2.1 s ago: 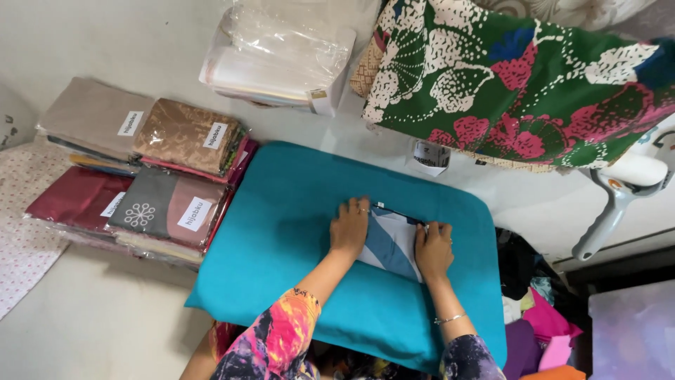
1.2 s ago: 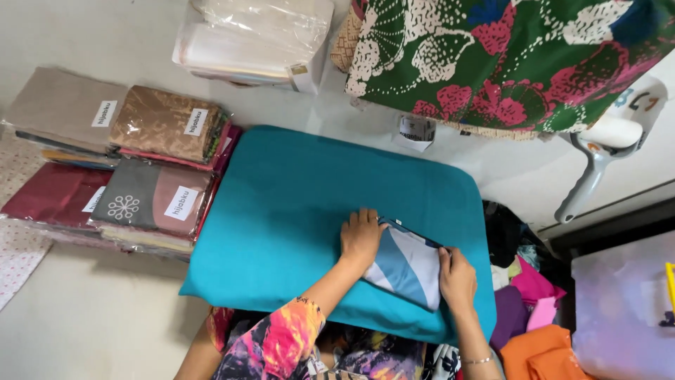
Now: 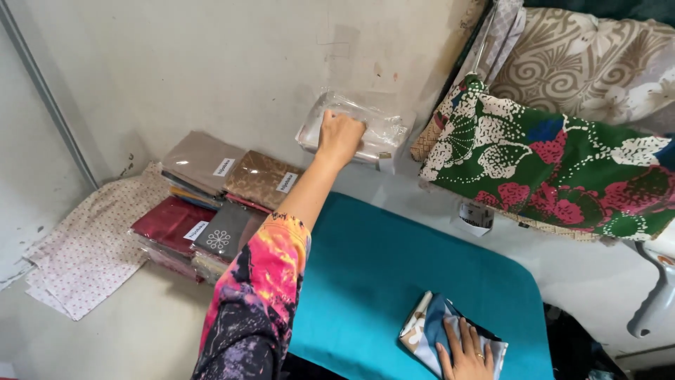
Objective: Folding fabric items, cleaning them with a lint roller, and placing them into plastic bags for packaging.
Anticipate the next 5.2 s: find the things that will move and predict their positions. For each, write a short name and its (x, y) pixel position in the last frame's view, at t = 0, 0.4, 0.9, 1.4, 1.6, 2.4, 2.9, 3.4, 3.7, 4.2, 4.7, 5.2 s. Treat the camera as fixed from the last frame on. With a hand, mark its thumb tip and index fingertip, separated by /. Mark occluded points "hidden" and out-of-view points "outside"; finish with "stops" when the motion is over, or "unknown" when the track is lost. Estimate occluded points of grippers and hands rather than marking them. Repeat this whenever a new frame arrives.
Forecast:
folded blue patterned scarf: (448, 336) (447, 333) (445, 332) (445, 332) (445, 332) (445, 332) (445, 332) (445, 332) (445, 340) (443, 337) (442, 348) (439, 345)
clear plastic bag: (364, 121) (412, 83) (438, 312) (427, 305) (439, 274) (358, 308) (366, 305) (352, 294) (352, 277) (337, 269) stops
left hand: (351, 140)/(354, 139) (366, 100)/(379, 107) (398, 290)/(408, 302) (385, 290)/(384, 295) (387, 286)/(369, 252) (343, 310)/(341, 308) (350, 315)/(354, 293) (311, 274)/(292, 246) (364, 308)/(356, 279) (424, 339)/(426, 321) (412, 318)/(422, 308) (418, 333)/(426, 314)
right hand: (435, 344)/(448, 319) (433, 342)/(448, 319) (473, 320)/(478, 318) (454, 319)/(456, 317) (460, 292)/(463, 296) (357, 378)/(355, 375) (371, 371)/(366, 370) (431, 337)/(422, 328) (446, 321)/(445, 314) (441, 311)/(447, 300) (466, 364)/(469, 343) (453, 354)/(454, 344)

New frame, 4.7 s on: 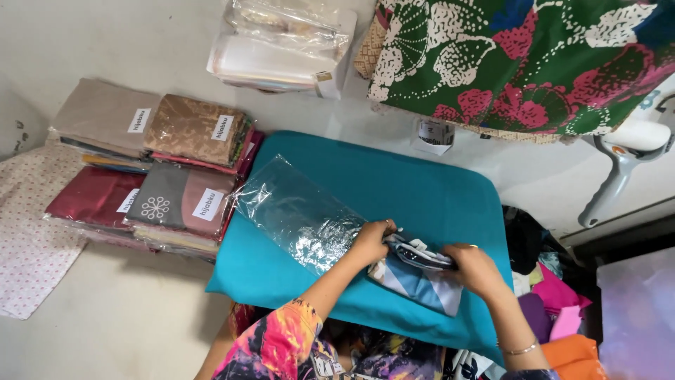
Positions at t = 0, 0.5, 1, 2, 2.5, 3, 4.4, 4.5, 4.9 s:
folded blue patterned scarf: (418, 272) (415, 273) (411, 267) (387, 277) (386, 291) (364, 275) (375, 271) stops
clear plastic bag: (301, 213) (301, 213) (303, 210) (334, 218) (339, 229) (333, 227) (365, 230) stops
left hand: (387, 245)/(396, 234) (394, 260)/(400, 241) (330, 248)/(331, 246) (352, 272)/(377, 247) (381, 279)/(400, 263) (358, 247)/(291, 232) (364, 234)/(370, 249) (367, 236)/(363, 249) (370, 239)/(372, 240)
right hand: (441, 278)/(443, 258) (429, 273)/(429, 263) (419, 285)/(422, 276) (407, 295)/(404, 286) (398, 282)/(395, 268) (382, 285)/(377, 271) (378, 270)/(376, 250) (375, 273)/(375, 257) (366, 271)/(361, 245)

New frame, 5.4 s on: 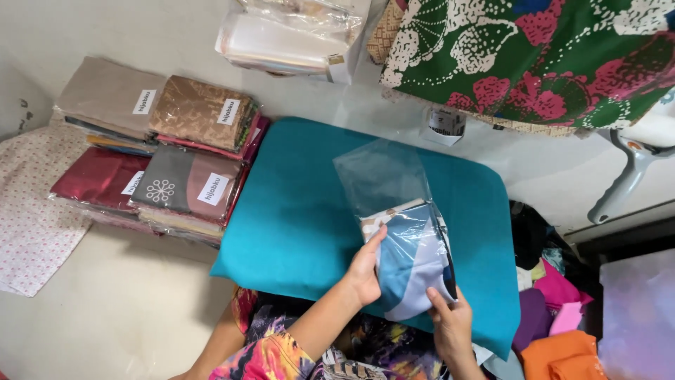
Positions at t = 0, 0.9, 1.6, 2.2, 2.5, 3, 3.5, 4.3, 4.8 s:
folded blue patterned scarf: (409, 259) (392, 251) (376, 231) (371, 228) (367, 229) (367, 231) (366, 233) (349, 225) (356, 228)
clear plastic bag: (392, 211) (384, 239) (378, 246) (375, 244) (372, 248) (373, 250) (367, 239) (369, 243) (375, 241)
left hand: (388, 226)/(406, 236) (401, 276)/(398, 271) (392, 309)/(397, 324) (385, 312)/(362, 310) (368, 304)/(368, 296) (374, 325)/(377, 285) (384, 284)/(382, 276) (374, 256)/(370, 218) unknown
right hand: (430, 290)/(436, 275) (416, 266)/(411, 267) (402, 244)/(393, 240) (405, 267)/(390, 272) (403, 275)/(401, 273) (364, 226)/(373, 195) (399, 271)/(386, 252) (430, 267)/(419, 273) (430, 271)/(421, 270)

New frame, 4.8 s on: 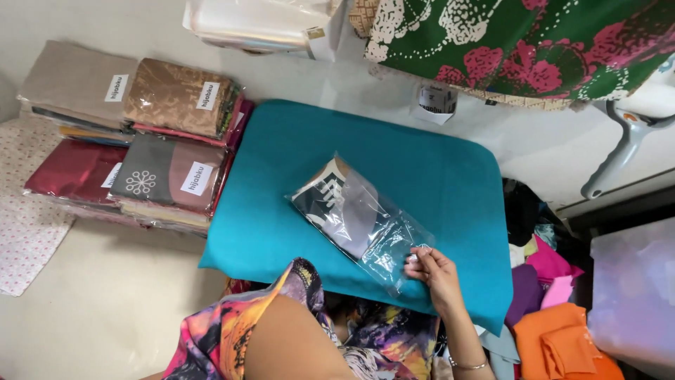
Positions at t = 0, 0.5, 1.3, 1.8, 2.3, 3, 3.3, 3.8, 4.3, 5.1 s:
folded blue patterned scarf: (343, 211) (343, 206) (340, 201) (336, 198) (336, 198) (339, 210) (339, 208) (340, 207) (336, 207) (340, 214)
clear plastic bag: (362, 224) (362, 222) (358, 215) (357, 216) (357, 216) (355, 224) (352, 221) (352, 219) (347, 221) (351, 227)
white hijabku label card: hidden hidden hidden hidden hidden hidden (448, 108) (445, 246) (374, 233) (330, 184)
right hand: (420, 251)/(411, 250) (418, 251)/(410, 250) (415, 247)/(407, 248) (450, 212)/(441, 219) (436, 106)/(425, 97) (432, 85)/(442, 64) (450, 93)/(465, 78) (457, 240)/(451, 241) (393, 244)/(385, 233) (341, 207)/(333, 194)

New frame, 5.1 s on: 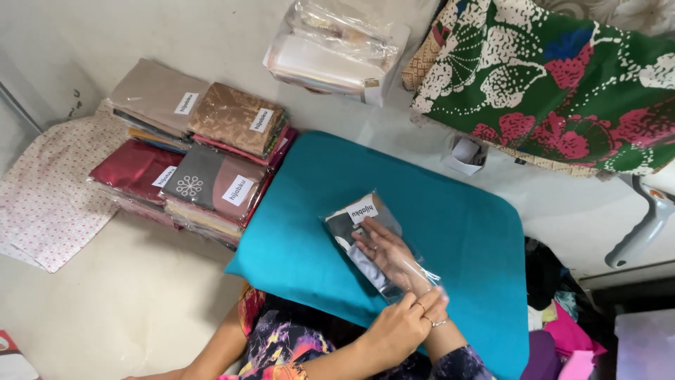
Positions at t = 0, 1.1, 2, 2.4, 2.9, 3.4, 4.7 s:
folded blue patterned scarf: (369, 241) (377, 237) (424, 243) (411, 260) stops
clear plastic bag: (380, 253) (394, 252) (423, 255) (408, 279) (413, 273) (410, 272) (413, 260)
left hand: (421, 318)/(444, 296) (411, 258)/(424, 246) (394, 259)/(402, 263) (368, 308)/(369, 302) (377, 303)/(381, 295) (369, 297)/(383, 294) (375, 289)/(384, 287)
right hand: (371, 234)/(364, 221) (453, 320)/(459, 300) (466, 295)/(460, 291) (451, 329)/(438, 316) (397, 252)/(410, 225) (393, 245)/(406, 216) (437, 327)/(429, 314)

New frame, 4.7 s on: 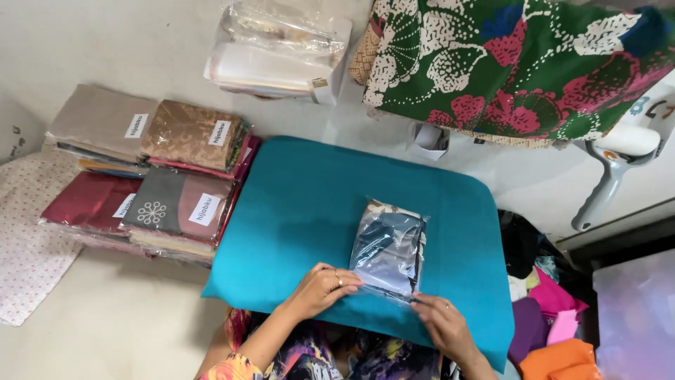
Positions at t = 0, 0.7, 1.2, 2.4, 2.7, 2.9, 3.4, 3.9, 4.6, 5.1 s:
folded blue patterned scarf: (388, 248) (388, 249) (386, 249) (387, 251) (389, 251) (387, 252) (388, 251) (385, 249) (404, 274) (380, 265)
clear plastic bag: (388, 252) (388, 249) (386, 249) (387, 251) (389, 252) (387, 252) (388, 251) (385, 249) (404, 274) (380, 265)
white hijabku label card: hidden hidden hidden hidden hidden hidden hidden hidden (391, 310) (366, 295)
left hand: (355, 288)/(364, 284) (354, 258)/(350, 256) (356, 254)/(349, 249) (357, 265)/(364, 265) (358, 269)/(356, 277) (361, 272)/(361, 275) (362, 270)/(372, 267) (362, 257)/(372, 253) (387, 235)/(379, 242) (358, 226)/(353, 241)
right hand: (420, 314)/(411, 303) (392, 271)/(399, 248) (366, 243)/(375, 213) (373, 252)/(366, 243) (365, 266)/(355, 260) (365, 264)/(357, 257) (389, 249)/(386, 234) (384, 298)/(389, 273) (452, 231)/(458, 221) (355, 264)/(362, 232)

